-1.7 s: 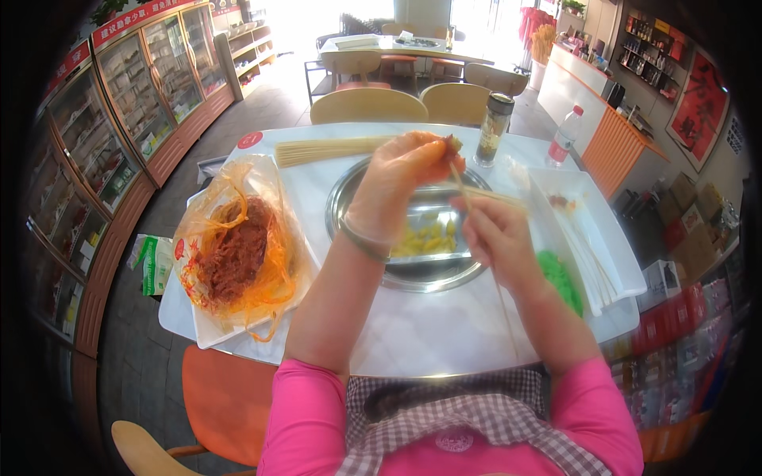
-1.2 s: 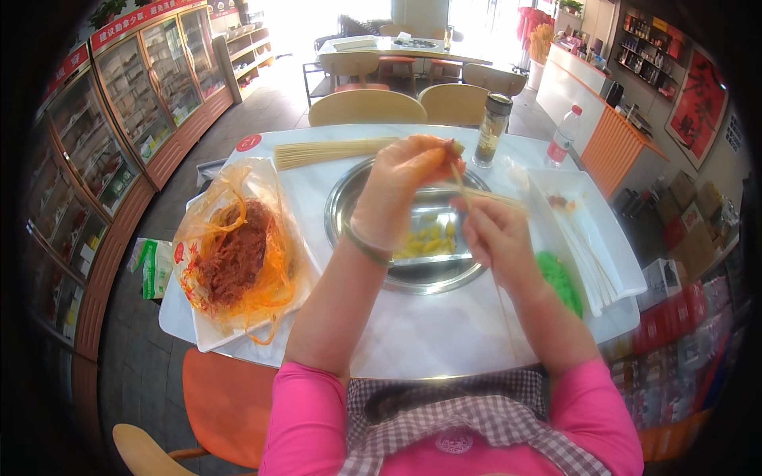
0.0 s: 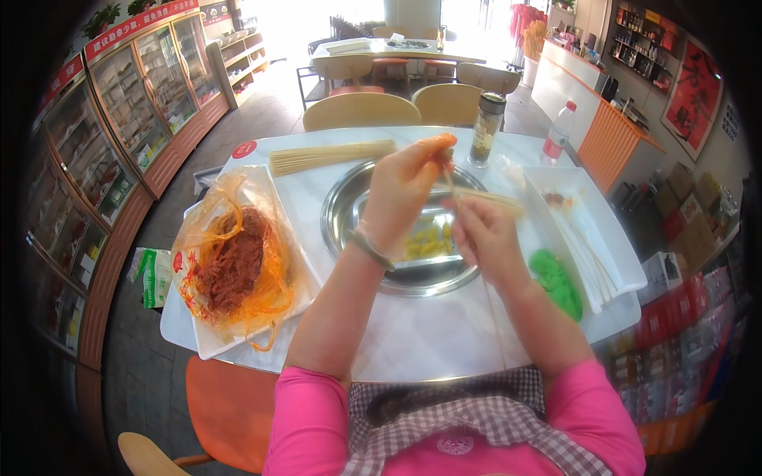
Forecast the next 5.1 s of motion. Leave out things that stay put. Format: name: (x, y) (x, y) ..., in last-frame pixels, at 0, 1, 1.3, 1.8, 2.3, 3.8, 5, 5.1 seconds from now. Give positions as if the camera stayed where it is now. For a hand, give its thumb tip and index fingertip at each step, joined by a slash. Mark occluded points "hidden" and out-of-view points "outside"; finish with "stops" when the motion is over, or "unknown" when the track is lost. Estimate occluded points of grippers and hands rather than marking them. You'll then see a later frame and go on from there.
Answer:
bamboo skewer: (480, 262) (479, 268) (480, 267) (480, 270) (532, 270) (554, 240) hidden hidden
marinated meat roll: (445, 155) (445, 166) (445, 171) (462, 173) (479, 175) (552, 196) stops
left hand: (439, 166)/(453, 143) (438, 173)/(451, 157) (439, 173)/(454, 156) (444, 183)/(452, 170) (424, 160)/(422, 138) (401, 134)/(400, 126) (349, 179)/(344, 164) (271, 224)/(269, 211)
right hand: (460, 207)/(443, 208) (456, 202)/(440, 203) (458, 199)/(446, 205) (458, 196)/(443, 205) (498, 196)/(485, 200) (440, 231)/(432, 226) (446, 241)/(443, 232) (442, 243)/(442, 238)

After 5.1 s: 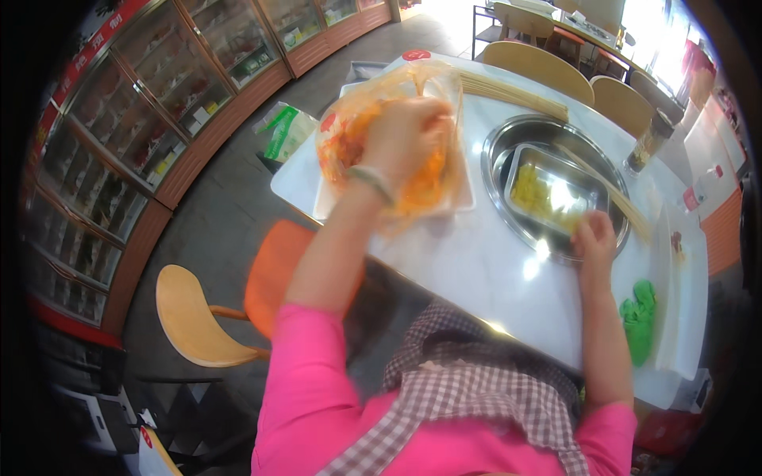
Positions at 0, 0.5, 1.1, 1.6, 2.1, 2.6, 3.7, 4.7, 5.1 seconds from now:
left hand: (447, 124)/(449, 112) (377, 153)/(393, 143) (396, 141)/(392, 138) (380, 141)/(388, 134) (384, 155)/(385, 148) (387, 161)/(386, 154) (358, 159)/(354, 147) (360, 152)/(364, 148) (347, 152)/(339, 146)

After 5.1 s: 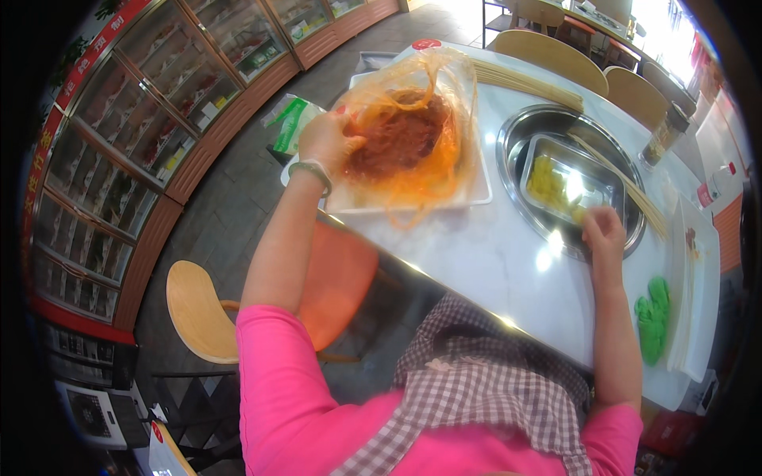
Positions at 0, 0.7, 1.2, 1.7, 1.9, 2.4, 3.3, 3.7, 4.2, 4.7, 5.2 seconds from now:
yellow-green pickled pepper: (580, 215) (579, 216) (581, 216) (580, 215) (579, 215) (578, 216) (578, 217) (577, 217) (576, 217) (574, 217) (518, 183)
left hand: (360, 143)/(351, 136) (350, 134)/(350, 134) (350, 135)/(351, 127) (352, 128)/(351, 119) (348, 130)/(347, 124) (355, 146)/(366, 130) (367, 140)/(370, 131) (372, 125)/(376, 124) (391, 125)/(396, 125) (403, 127)/(406, 126) (411, 121)/(423, 128)
right hand: (586, 217)/(588, 215) (586, 217)/(587, 215) (587, 214)/(587, 216) (586, 217)/(588, 214) (585, 217)/(588, 215) (584, 217)/(586, 215) (585, 214)/(585, 217) (584, 218)/(586, 215) (583, 217)/(585, 215) (585, 216)/(586, 213) (530, 186)/(533, 179)

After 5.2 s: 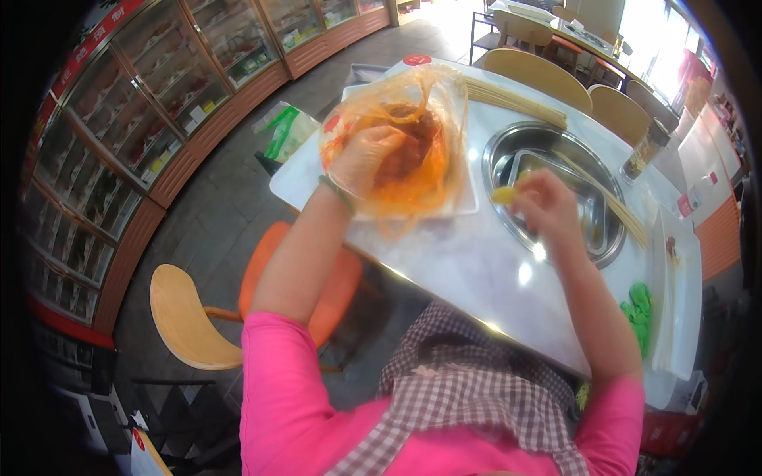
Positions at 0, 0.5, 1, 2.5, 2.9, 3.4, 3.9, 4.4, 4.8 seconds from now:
yellow-green pickled pepper: (504, 195) (427, 145) (426, 151) (432, 167) (432, 169) hidden hidden hidden hidden
marinated meat slice: (400, 152) (421, 158) (422, 162) (428, 173) stops
left hand: (403, 133)/(414, 140) (417, 150)/(426, 138) (421, 149)/(425, 140) (431, 156)/(432, 158) (435, 162)/(435, 150) (430, 170)/(432, 169) (427, 174)/(429, 167) (431, 166)/(434, 163) (426, 171)/(431, 165)
right hand: (515, 198)/(518, 191) (438, 147)/(444, 143) (434, 157)/(440, 152) (441, 167)/(445, 164) (442, 169)/(443, 166) (441, 175)/(441, 166) stops

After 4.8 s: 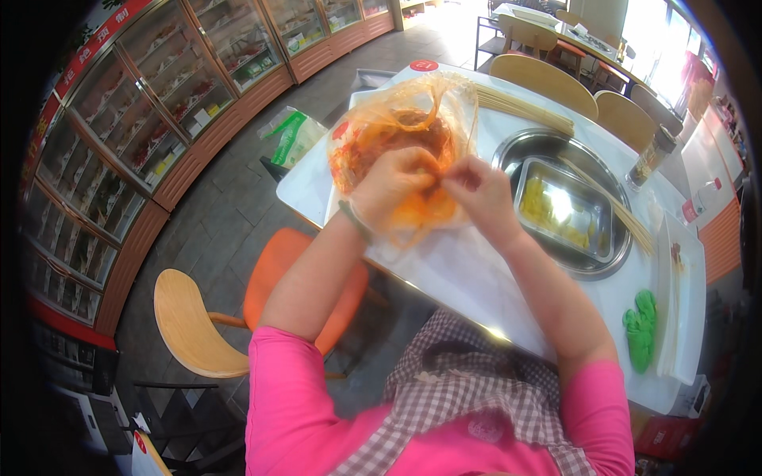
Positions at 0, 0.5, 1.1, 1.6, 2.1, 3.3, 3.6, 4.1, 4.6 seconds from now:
marinated meat slice: (435, 184) (436, 183) (437, 178) (432, 159) (457, 132) (578, 84) (569, 80) (575, 84) (582, 87)
left hand: (436, 180)/(441, 174) (434, 182)/(441, 174) (432, 177)/(438, 170) (431, 167)/(435, 160) (452, 131)/(461, 127) (573, 82)/(580, 78) (566, 82)/(571, 75) (575, 87)/(578, 80) (581, 89)/(586, 82)
right hand: (447, 184)/(452, 178) (449, 187)/(453, 180) (452, 185)/(453, 180) (529, 230)/(532, 221) (635, 317)/(644, 313) (597, 189)/(600, 186) (574, 171)/(575, 170) (579, 169)/(579, 168) (651, 120)/(648, 109)

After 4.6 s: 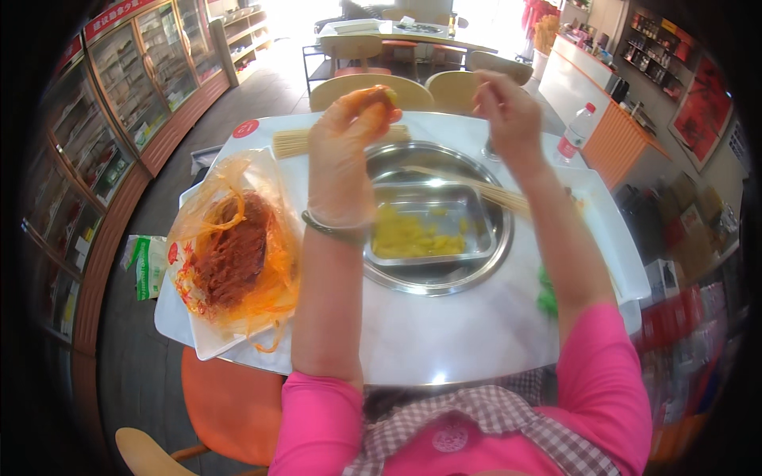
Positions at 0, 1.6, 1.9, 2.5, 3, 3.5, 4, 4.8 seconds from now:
marinated meat slice: (381, 100) (462, 139) (464, 140) (467, 146) (460, 155) (475, 155) (587, 167) (578, 196)
bamboo skewer: (524, 149) (495, 260) (494, 261) (487, 263) (476, 271) (505, 269) (613, 251) (597, 260)
left hand: (380, 103)/(386, 91) (462, 147)/(466, 126) (461, 148)/(465, 125) (458, 157)/(470, 137) (452, 160)/(463, 147) (462, 161)/(468, 132) (423, 137)/(420, 120) (430, 139)/(426, 124)
right hand: (485, 91)/(478, 80) (481, 187)/(458, 184) (479, 189)/(455, 187) (476, 184)/(458, 180) (466, 174)/(458, 180) (484, 181)/(476, 184) (590, 188)/(589, 183) (583, 200)/(585, 195)

